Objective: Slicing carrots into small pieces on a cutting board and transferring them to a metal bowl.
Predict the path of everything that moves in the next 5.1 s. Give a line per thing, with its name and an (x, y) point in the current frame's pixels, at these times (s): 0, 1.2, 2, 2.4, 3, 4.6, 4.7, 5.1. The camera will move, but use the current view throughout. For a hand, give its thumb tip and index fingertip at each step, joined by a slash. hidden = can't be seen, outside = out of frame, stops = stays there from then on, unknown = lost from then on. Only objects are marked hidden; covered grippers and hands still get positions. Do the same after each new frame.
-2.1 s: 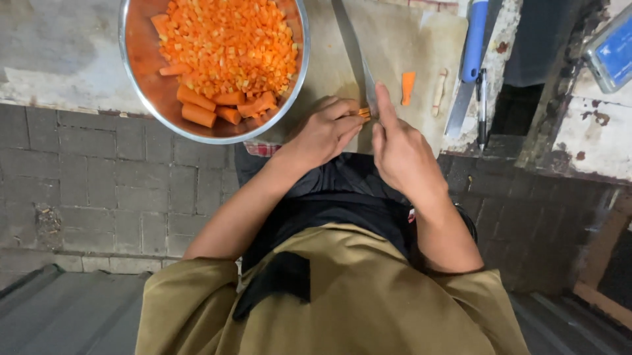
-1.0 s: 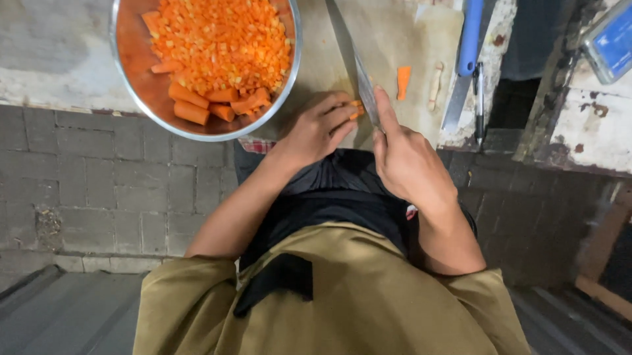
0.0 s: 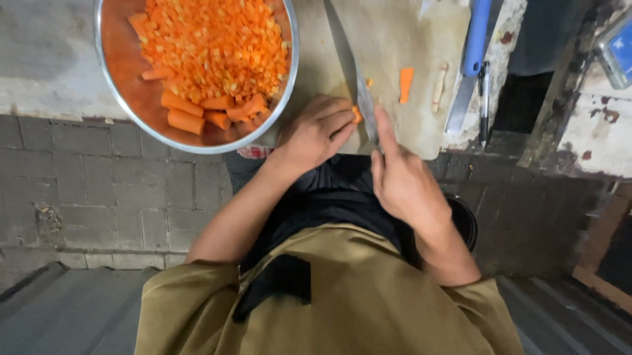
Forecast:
large kitchen knife: (364, 101) (355, 91) (368, 115) (437, 188) (401, 134) (495, 116) (514, 118) (514, 128)
left hand: (361, 123)/(359, 118) (358, 119)/(360, 116) (403, 166)/(416, 132) (379, 131)/(382, 81) (378, 75)/(369, 36) unknown
right hand: (378, 156)/(378, 107) (362, 144)/(367, 98) (387, 181)/(411, 162) (464, 252)/(481, 226) (412, 189)/(410, 156) (452, 202)/(480, 173) (464, 200)/(494, 171) (459, 204)/(495, 174)

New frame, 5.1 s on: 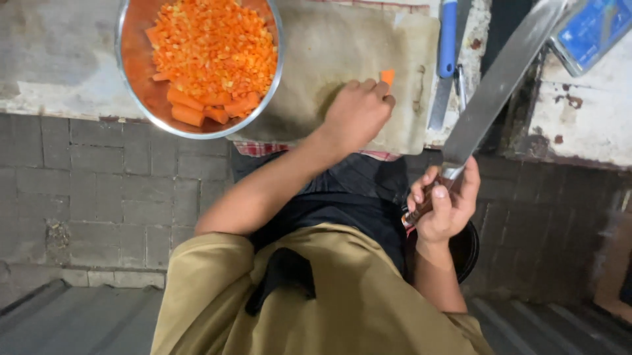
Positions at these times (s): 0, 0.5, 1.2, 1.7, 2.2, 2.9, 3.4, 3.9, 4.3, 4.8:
large kitchen knife: (482, 110) (465, 106) (437, 92) (378, 114) (371, 103) (365, 109) (369, 105) (368, 117) stops
flat tapered carrot slice: (387, 79) (387, 79) (374, 91) (363, 100) (362, 100) (362, 102) (354, 100) stops
left hand: (381, 101)/(384, 106) (335, 104)/(329, 104) (393, 89)/(395, 90) (363, 106)/(365, 108) (354, 104)/(364, 102) (356, 104)/(366, 97) (347, 96)/(356, 93) (348, 92)/(355, 92) (349, 98)/(356, 94) (347, 102)/(356, 96)
right hand: (440, 186)/(471, 156) (430, 175)/(463, 145) (425, 159)/(454, 128) (392, 169)/(395, 134) (396, 160)/(392, 123) (383, 169)/(380, 137) (386, 159)/(386, 125) (383, 174)/(383, 141) stops

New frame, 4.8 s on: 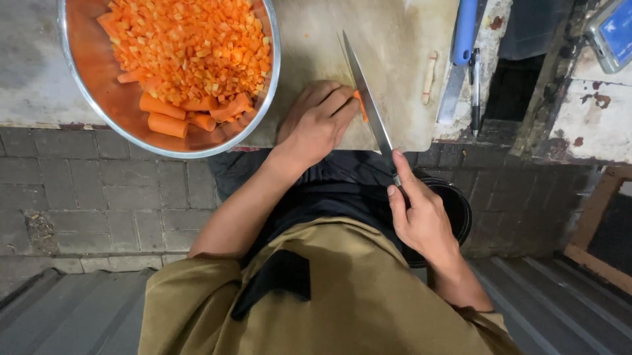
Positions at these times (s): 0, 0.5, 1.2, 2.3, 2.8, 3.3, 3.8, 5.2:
large kitchen knife: (376, 123) (376, 116) (422, 102) (378, 112) (372, 105) (365, 98) (359, 90) (358, 85)
flat tapered carrot slice: (360, 106) (362, 101) (368, 110) (356, 105) (361, 114) (362, 111) (348, 101) (347, 105)
left hand: (354, 109)/(363, 100) (358, 107)/(365, 98) (366, 108)/(374, 97) (348, 124)/(352, 111) (357, 123)/(354, 119) (356, 121)/(358, 112) (343, 111)/(351, 103) (344, 114)/(346, 100)
right hand: (394, 187)/(396, 150) (399, 178)/(398, 141) (418, 170)/(440, 136) (390, 176)/(396, 140) unknown

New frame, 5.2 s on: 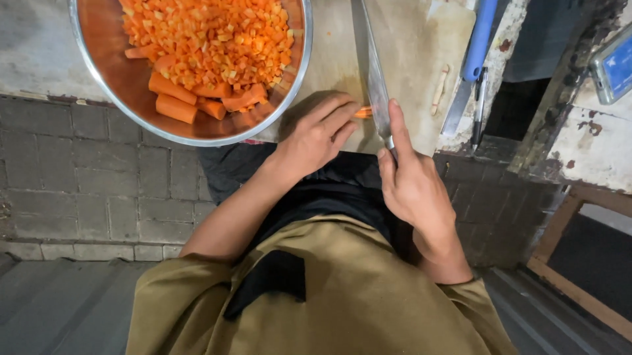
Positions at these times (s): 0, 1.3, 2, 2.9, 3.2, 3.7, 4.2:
large kitchen knife: (378, 94) (366, 91) (365, 94) (368, 104) (380, 105) (382, 151) (412, 150)
left hand: (360, 121)/(364, 107) (358, 121)/(363, 119) (356, 124)/(363, 114) (359, 126)/(363, 117) (363, 126)/(369, 114) (381, 152)/(393, 118) (378, 107)/(369, 64)
right hand: (387, 155)/(391, 102) (369, 147)/(377, 98) (366, 153)/(374, 105) (366, 158)/(382, 107) (391, 175)/(414, 145) (409, 196)/(418, 183) (426, 204)/(428, 177)

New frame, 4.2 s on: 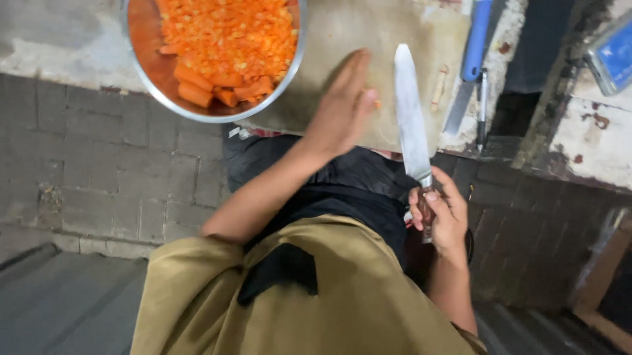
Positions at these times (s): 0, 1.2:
large kitchen knife: (415, 143) (356, 148)
left hand: (373, 88)/(368, 54) (386, 58)/(370, 14)
right hand: (428, 197)/(431, 171) (351, 180)/(367, 139)

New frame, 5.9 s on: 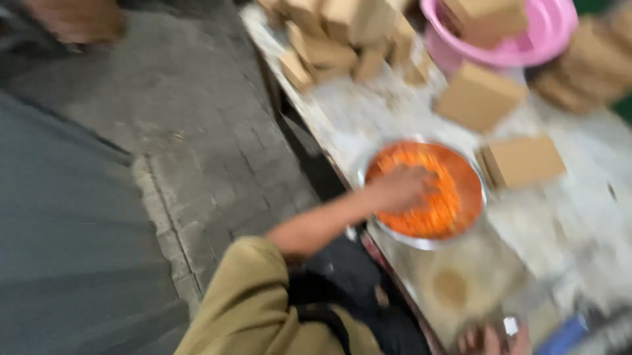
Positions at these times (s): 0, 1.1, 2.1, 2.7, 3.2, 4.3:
large kitchen knife: (528, 301) (522, 299) (520, 299) (519, 297) (518, 297) (517, 292)
thick carrot chunk: hidden hidden (422, 176) (456, 190) stops
left hand: (427, 206)/(435, 192) (383, 208)/(397, 170) (411, 197)/(420, 168) (391, 235)/(388, 192) (396, 225)/(404, 184) (417, 209)/(426, 150)

